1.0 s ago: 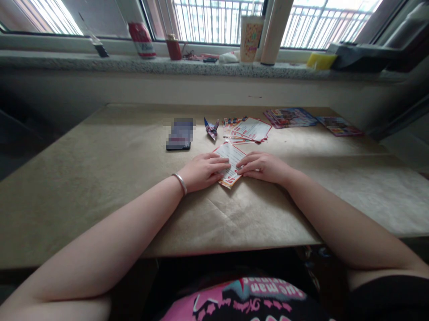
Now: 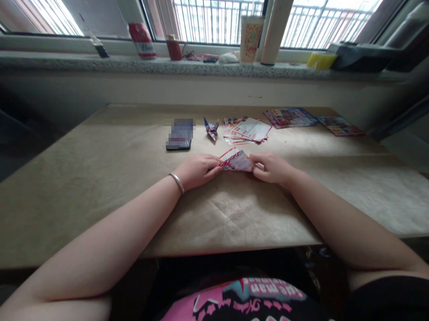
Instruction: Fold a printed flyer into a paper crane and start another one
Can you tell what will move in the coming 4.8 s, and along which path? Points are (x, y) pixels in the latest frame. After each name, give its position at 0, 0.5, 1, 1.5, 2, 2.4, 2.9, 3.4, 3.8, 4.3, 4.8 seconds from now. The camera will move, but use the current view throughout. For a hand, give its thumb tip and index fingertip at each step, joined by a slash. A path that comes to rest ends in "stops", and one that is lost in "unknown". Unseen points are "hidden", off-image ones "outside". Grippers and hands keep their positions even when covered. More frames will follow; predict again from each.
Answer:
left hand: (222, 168)/(223, 172) (219, 162)/(225, 147) (226, 172)/(233, 161) (227, 172)/(233, 162) (228, 170)/(231, 167) (232, 175)/(232, 163) (231, 176)/(232, 159) (226, 166)/(229, 157) (227, 167)/(230, 158) (229, 170)/(230, 160) (234, 164)/(234, 154)
right hand: (254, 170)/(255, 172) (246, 159)/(244, 155) (246, 158)/(241, 157) (239, 164)/(237, 157) (238, 173)/(233, 163) (238, 171)/(233, 161) (234, 173)/(232, 157) (234, 168)/(233, 158) stops

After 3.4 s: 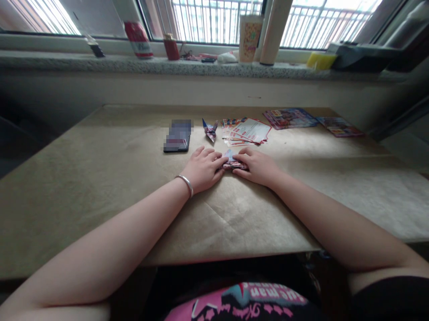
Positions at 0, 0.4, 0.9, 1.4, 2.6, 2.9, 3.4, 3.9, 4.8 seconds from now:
left hand: (225, 169)/(228, 160) (226, 170)/(230, 160) (228, 174)/(229, 162) (233, 167)/(233, 156) (229, 166)/(232, 157) (230, 166)/(232, 157) (230, 166)/(232, 157) stops
right hand: (233, 171)/(233, 160) (235, 172)/(232, 162) (235, 172)/(232, 162) (236, 173)/(232, 161) (238, 174)/(231, 174) (237, 175)/(230, 175) (237, 174)/(230, 176) (237, 172)/(232, 175) (252, 170)/(246, 172)

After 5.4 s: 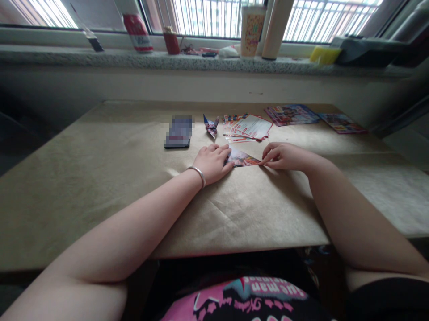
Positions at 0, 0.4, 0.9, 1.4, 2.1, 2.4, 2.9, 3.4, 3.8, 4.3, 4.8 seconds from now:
right hand: (265, 164)/(260, 167) (272, 163)/(266, 166) (248, 167)/(241, 170) (247, 167)/(241, 167) (247, 166)/(241, 168) (247, 166)/(241, 167) (248, 167)/(241, 169) (251, 164)/(245, 167) (250, 163)/(245, 164) (243, 162)/(239, 160) (243, 159)/(242, 161)

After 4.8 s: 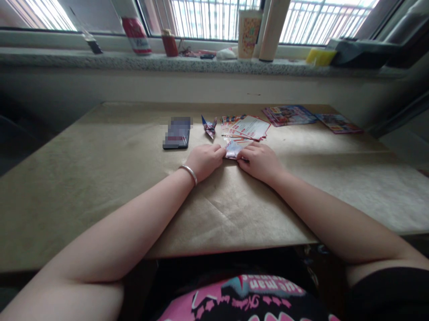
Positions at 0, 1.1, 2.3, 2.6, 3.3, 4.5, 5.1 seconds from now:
left hand: (221, 157)/(221, 157) (220, 150)/(216, 151) (226, 154)/(226, 155) (231, 157)/(228, 159) (220, 154)/(219, 158) (197, 150)/(197, 151) (207, 145)/(209, 148)
right hand: (240, 159)/(239, 161) (252, 152)/(250, 154) (239, 154)/(240, 157) (235, 158)/(238, 161) (240, 159)/(241, 162) (252, 154)/(252, 159) (242, 164)/(242, 166)

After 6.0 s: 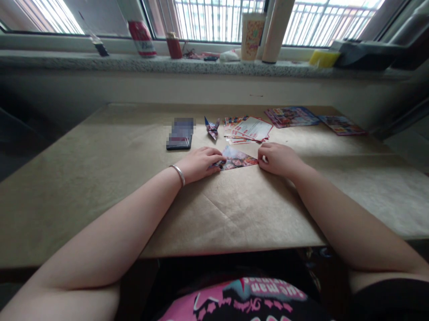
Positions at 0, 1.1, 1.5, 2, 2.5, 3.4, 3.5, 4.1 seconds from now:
red-bordered printed flyer sheet: (235, 159) (234, 158) (237, 157) (234, 153) (235, 155) (231, 168) (231, 168) (239, 166)
left hand: (220, 169)/(225, 161) (221, 170)/(226, 151) (221, 166)/(227, 151) (219, 155)/(225, 161) (219, 157)/(224, 166) (215, 162)/(224, 156) (212, 161)/(220, 154) (214, 166)/(225, 165)
right hand: (261, 160)/(261, 162) (251, 160)/(245, 156) (250, 155)/(251, 154) (252, 155)/(251, 157) (251, 159)/(248, 164) (243, 174)/(237, 168) (245, 173)/(239, 168) (249, 168)/(248, 166)

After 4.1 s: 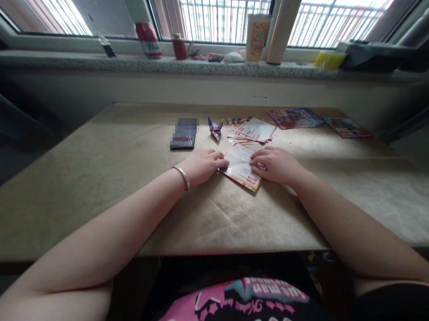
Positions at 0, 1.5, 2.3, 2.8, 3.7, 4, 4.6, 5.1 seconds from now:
red-bordered printed flyer sheet: (241, 167) (241, 158) (247, 160) (246, 157) stops
left hand: (217, 167)/(227, 166) (225, 165)/(221, 167) (225, 173)/(235, 166) (234, 181)/(241, 169) (233, 179)/(238, 168) stops
right hand: (252, 169)/(251, 167) (247, 172)/(245, 175) (256, 165)/(261, 168) (248, 163)/(248, 162) (248, 163)/(252, 164) (249, 163)/(252, 164) (243, 164)/(248, 164) (245, 163)/(249, 165)

